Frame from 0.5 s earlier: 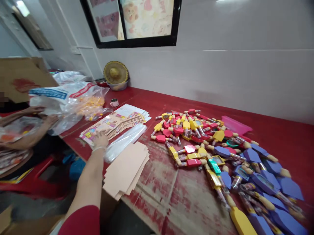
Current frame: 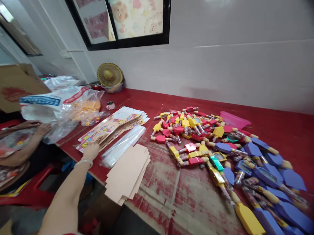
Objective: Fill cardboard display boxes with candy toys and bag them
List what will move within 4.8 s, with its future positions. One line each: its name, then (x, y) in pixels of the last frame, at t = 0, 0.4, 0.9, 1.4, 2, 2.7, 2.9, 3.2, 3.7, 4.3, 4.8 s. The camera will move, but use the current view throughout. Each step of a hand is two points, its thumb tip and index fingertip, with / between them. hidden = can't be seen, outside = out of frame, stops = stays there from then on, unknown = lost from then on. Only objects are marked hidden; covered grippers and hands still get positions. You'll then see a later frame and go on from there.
white printed cardboard display box: (105, 129) (108, 124) (224, 104) (252, 145) outside outside outside hidden hidden hidden (227, 170)
left hand: (99, 146)/(98, 146) (92, 138)/(89, 138) (138, 162)/(133, 159) (209, 183)/(266, 209) outside/(223, 216) unknown

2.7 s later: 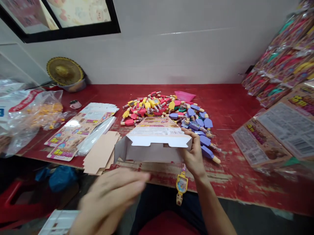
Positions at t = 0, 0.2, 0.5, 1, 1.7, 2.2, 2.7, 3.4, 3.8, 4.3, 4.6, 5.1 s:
white printed cardboard display box: (155, 138) (154, 140) (154, 138) (149, 140) (144, 138) (138, 117) (147, 112) stops
tan cardboard insert: (101, 151) (101, 151) (101, 151) (101, 151) (101, 151) (101, 151) (101, 151) (101, 151) (152, 161) (158, 168) (156, 162) (161, 161)
left hand: (135, 181)/(139, 163) (117, 154)/(120, 132) (140, 144)/(132, 129) (131, 144)/(133, 131) (126, 142)/(121, 129) (164, 164)/(161, 154) (169, 145)/(163, 146) (119, 159)/(119, 153) (144, 161)/(131, 153) (149, 158)/(157, 162) (151, 158)/(153, 165) (156, 166)/(158, 176)
right hand: (178, 141)/(184, 134) (181, 142)/(186, 134) (180, 144)/(185, 135) (180, 149)/(180, 135) (173, 147)/(177, 139) (178, 149)/(177, 143) (166, 152)/(164, 151) (152, 153)/(153, 149) (160, 153)/(159, 151) (159, 152)/(154, 155) (161, 151)/(162, 146) (169, 145)/(173, 138)

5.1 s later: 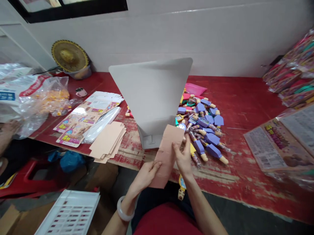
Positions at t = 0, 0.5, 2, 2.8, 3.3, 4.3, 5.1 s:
white printed cardboard display box: (155, 106) (155, 106) (155, 106) (155, 106) (155, 106) (155, 106) (140, 105)
tan cardboard insert: (166, 157) (160, 148) (161, 140) (149, 141) stops
yellow candy toy: (182, 182) (182, 182) (182, 182) (177, 169) (164, 158) (136, 135) (129, 133)
yellow candy toy: (192, 149) hidden (187, 147) (179, 134) (155, 148) (151, 145) (127, 142)
left hand: (161, 162)/(162, 171) (144, 145)/(135, 139) (160, 142)/(157, 137) (179, 181)/(178, 172) (137, 143)/(140, 142) (138, 128)/(130, 121) (137, 125)/(139, 129)
right hand: (176, 141)/(180, 134) (186, 138)/(185, 137) (182, 134)/(185, 130) (187, 133)/(189, 129) (160, 153)/(154, 149) (159, 149)/(153, 145) (147, 141)/(142, 138)

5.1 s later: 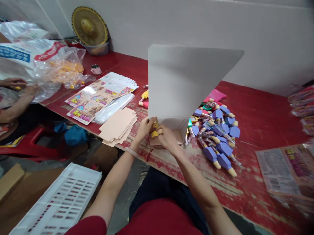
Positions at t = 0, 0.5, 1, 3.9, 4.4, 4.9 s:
white printed cardboard display box: (174, 98) (161, 99) (154, 101) (161, 97) (162, 94) (163, 96)
yellow candy toy: (155, 125) (148, 127) (141, 131) hidden hidden hidden
yellow candy toy: (156, 134) (145, 135) stops
yellow candy toy: hidden hidden (186, 135) (150, 136) stops
green candy toy: (190, 123) (190, 123) (190, 123) (181, 128) (157, 126) (152, 126)
left hand: (156, 118)/(155, 121) (146, 117)/(144, 125) (140, 121)/(134, 124) (147, 121)/(139, 112) (147, 121)/(142, 116) (148, 121)/(143, 116)
right hand: (161, 135)/(156, 131) (180, 133)/(180, 127) (184, 136)/(188, 133) (183, 130)/(179, 125) (161, 127)/(156, 126) (157, 128)/(153, 122)

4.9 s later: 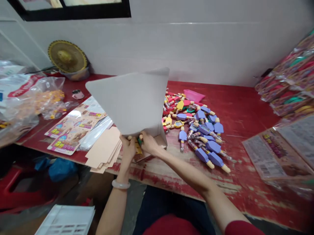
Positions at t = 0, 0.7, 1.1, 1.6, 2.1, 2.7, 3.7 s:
white printed cardboard display box: (137, 114) (135, 123) (135, 120) (121, 123) (139, 116) (142, 113) (142, 113)
green candy toy: hidden (194, 112) (187, 113) (181, 123) (174, 138) (142, 144) (138, 146)
green candy toy: hidden hidden hidden hidden hidden (188, 134) (174, 133)
left hand: (134, 137)/(128, 134) (136, 136)/(130, 135) (135, 137)/(130, 137) (126, 144)/(120, 146) (132, 138)/(128, 138) stops
right hand: (145, 142)/(140, 137) (182, 110)/(182, 110) (180, 117)/(182, 112) (181, 129)/(183, 126) (178, 133)/(178, 135) (141, 145)/(142, 139) (176, 129)/(180, 124)

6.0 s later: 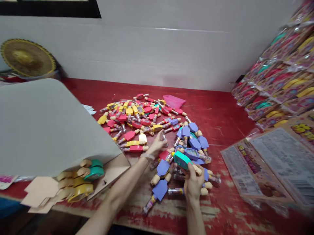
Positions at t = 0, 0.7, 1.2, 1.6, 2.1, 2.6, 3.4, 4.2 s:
white printed cardboard display box: (61, 140) (61, 140) (75, 141) (69, 138) (58, 148) (45, 160) stops
green candy toy: (182, 160) (125, 187) (75, 197) (67, 205) stops
red candy toy: (164, 155) (164, 155) (164, 155) (164, 155) (164, 152) (162, 155) (82, 176) (83, 174)
red candy toy: (136, 149) (136, 149) (136, 149) (136, 149) (136, 149) (136, 149) (136, 149) (137, 157)
left hand: (168, 138)/(168, 136) (114, 182)/(116, 173) (73, 173)/(57, 166) (68, 177)/(66, 172) unknown
right hand: (189, 162)/(194, 165) (146, 173)/(153, 177) (95, 185)/(95, 180) (130, 162)/(129, 156) (168, 153)/(168, 150) (167, 158)/(164, 148) (89, 171)/(95, 168) (140, 161)/(140, 157)

